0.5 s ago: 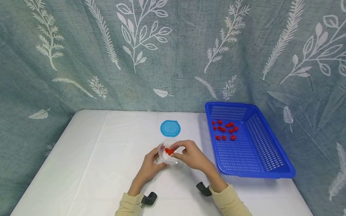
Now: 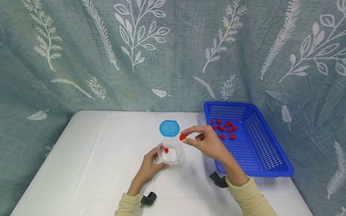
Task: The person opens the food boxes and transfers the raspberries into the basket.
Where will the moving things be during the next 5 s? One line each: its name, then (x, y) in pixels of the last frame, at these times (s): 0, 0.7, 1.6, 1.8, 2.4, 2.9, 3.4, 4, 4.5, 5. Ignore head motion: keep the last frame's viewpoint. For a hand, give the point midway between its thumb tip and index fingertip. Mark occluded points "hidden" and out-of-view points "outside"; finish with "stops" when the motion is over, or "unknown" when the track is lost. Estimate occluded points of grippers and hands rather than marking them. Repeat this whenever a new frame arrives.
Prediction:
red raspberry: (183, 137) (216, 108) (223, 124) stops
right hand: (186, 138) (218, 109) (225, 123) (225, 124) (227, 123) (225, 118) (209, 111) (179, 133) (172, 145) (171, 147)

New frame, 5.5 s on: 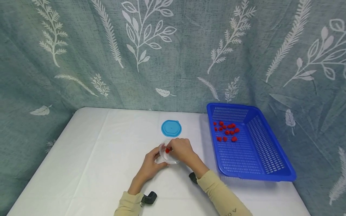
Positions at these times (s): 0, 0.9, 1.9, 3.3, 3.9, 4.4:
red raspberry: (168, 151) (168, 151) (168, 144) (226, 112) (237, 129) (236, 133)
right hand: (172, 150) (172, 150) (171, 143) (227, 113) (239, 129) (238, 134)

